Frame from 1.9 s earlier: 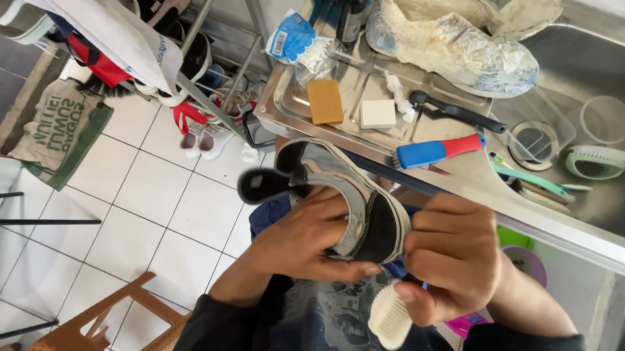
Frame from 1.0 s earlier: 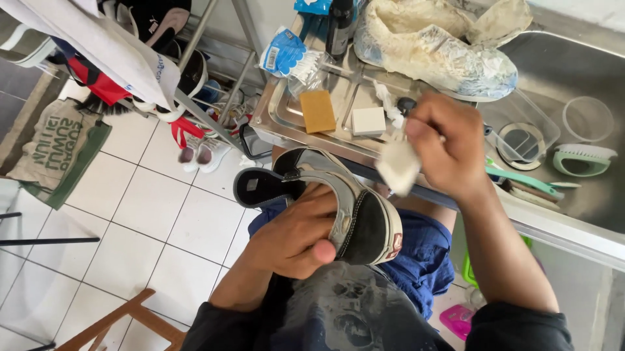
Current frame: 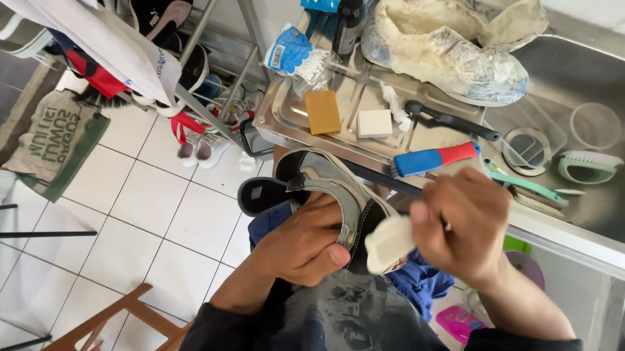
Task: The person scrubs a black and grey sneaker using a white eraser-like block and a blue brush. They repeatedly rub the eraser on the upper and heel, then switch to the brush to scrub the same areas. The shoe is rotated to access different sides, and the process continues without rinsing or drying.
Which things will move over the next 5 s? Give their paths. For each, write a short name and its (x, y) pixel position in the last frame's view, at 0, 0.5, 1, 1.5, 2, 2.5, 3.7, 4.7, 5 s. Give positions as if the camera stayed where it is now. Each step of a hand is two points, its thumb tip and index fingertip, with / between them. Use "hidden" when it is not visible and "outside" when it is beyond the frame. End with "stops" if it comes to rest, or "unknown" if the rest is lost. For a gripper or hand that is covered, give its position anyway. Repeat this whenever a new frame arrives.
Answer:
black and grey sneaker: (337, 195) (333, 202) (330, 201) (329, 201) (320, 191) (321, 202) (319, 132) (329, 115) (333, 118)
white eraser block: (375, 123) (375, 123) (375, 123) (373, 124) (366, 198) (368, 200) (406, 188) (415, 160) (406, 184)
white-headed brush with black handle: (400, 239) (384, 95) (379, 100) stops
left hand: (342, 254)/(336, 250) (330, 245)/(325, 247) (330, 248)/(326, 247) (333, 244)/(323, 246) (339, 229)/(323, 237) (342, 199)/(326, 237) (366, 184)/(334, 202) (376, 157)/(349, 177) (377, 158)/(349, 179)
right hand: (417, 206)/(435, 231) (400, 100)/(400, 101) (384, 111)/(384, 100) (373, 138)/(387, 113) (368, 215)/(361, 182) (366, 217)/(364, 179) (393, 200)/(405, 165) (401, 172)/(410, 143) (400, 186)/(411, 151)

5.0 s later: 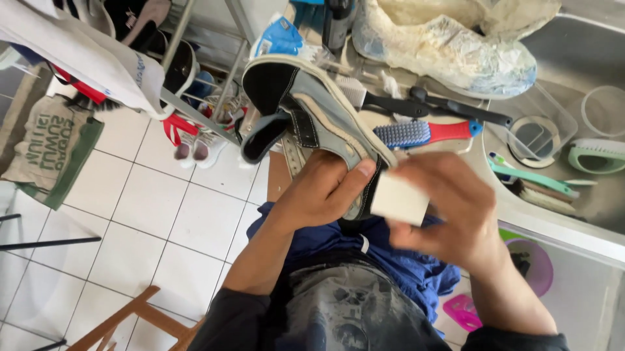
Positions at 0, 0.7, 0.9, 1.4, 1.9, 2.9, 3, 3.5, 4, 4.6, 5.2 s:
black and grey sneaker: (318, 125) (315, 120) (318, 122) (316, 121) (318, 121) (316, 122) (316, 124) (316, 121) (319, 117) (322, 119) (319, 111)
white eraser block: (399, 199) (412, 164) (411, 168) (409, 169) (404, 187) (410, 183) (409, 163) (407, 164) (404, 196) (408, 157) (425, 163)
left hand: (368, 167)/(340, 189) (372, 168)/(350, 187) (370, 167)/(349, 181) (367, 165)/(340, 187) (370, 165)/(347, 185) (365, 171)/(337, 192) (365, 169)/(341, 189) (361, 164)/(338, 187) (360, 155)/(339, 178) (370, 148)/(351, 172) (387, 137)/(348, 177)
right hand: (394, 196)/(405, 158) (400, 180)/(408, 146) (395, 185)/(403, 152) (394, 188)/(403, 152) (399, 193)/(403, 160) (404, 192)/(400, 158) (405, 177)/(401, 144) (403, 184)/(398, 146) (396, 217)/(394, 172) (398, 177)/(398, 137) (423, 182)/(423, 138)

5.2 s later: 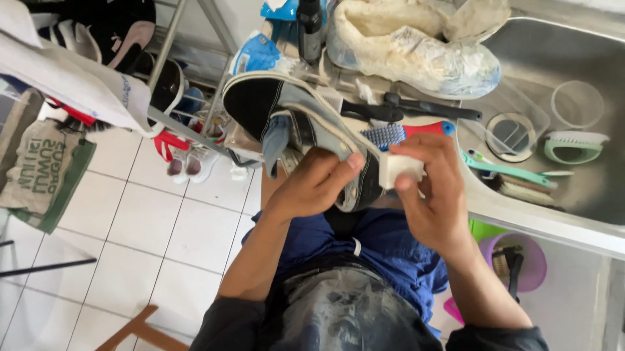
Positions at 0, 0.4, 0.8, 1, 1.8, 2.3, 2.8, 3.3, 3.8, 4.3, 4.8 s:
white eraser block: (401, 171) (393, 176) (384, 168) (386, 199) (384, 160) (394, 178) (398, 189) (392, 169) (390, 148) (390, 141) (401, 168)
left hand: (365, 148)/(332, 187) (352, 163)/(332, 185) (352, 163)/(340, 182) (347, 154)/(332, 179) (354, 155)/(337, 178) (360, 160)/(341, 181) (361, 156)/(340, 178) (362, 153)/(333, 176) (363, 149)/(343, 174) (363, 150)/(338, 176) (360, 152)/(331, 174)
right hand: (399, 188)/(398, 147) (402, 181)/(385, 156) (402, 171)/(380, 149) (394, 197)/(379, 173) (396, 168)/(379, 144) (404, 178)/(387, 155) (408, 189)/(388, 168) (412, 171)/(386, 153) (399, 155)/(383, 134) (402, 151)/(387, 124) (405, 172)/(393, 146)

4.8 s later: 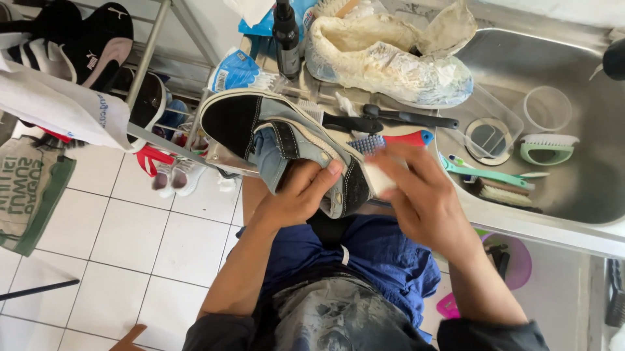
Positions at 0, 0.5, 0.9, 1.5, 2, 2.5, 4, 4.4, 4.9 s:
black and grey sneaker: (285, 139) (285, 141) (281, 141) (280, 141) (282, 141) (282, 142) (293, 149) stops
white eraser block: (379, 178) (382, 198) (369, 174) (377, 172) (368, 201) (381, 162) (399, 184) (386, 205) (386, 204)
left hand: (339, 163)/(312, 186) (342, 156)/(312, 193) (342, 151)/(310, 193) (346, 183)/(316, 195) (346, 173)/(332, 204) (348, 179)/(337, 203) (366, 198)/(354, 196) (364, 210)/(347, 203) (365, 207)/(341, 209)
right hand: (383, 182)/(369, 157) (375, 208)/(372, 177) (363, 185)/(364, 153) (358, 193)/(373, 153) (358, 210)/(365, 175) (372, 182)/(375, 143) (388, 192)/(408, 171) (372, 204)/(398, 182) (371, 204)/(396, 182)

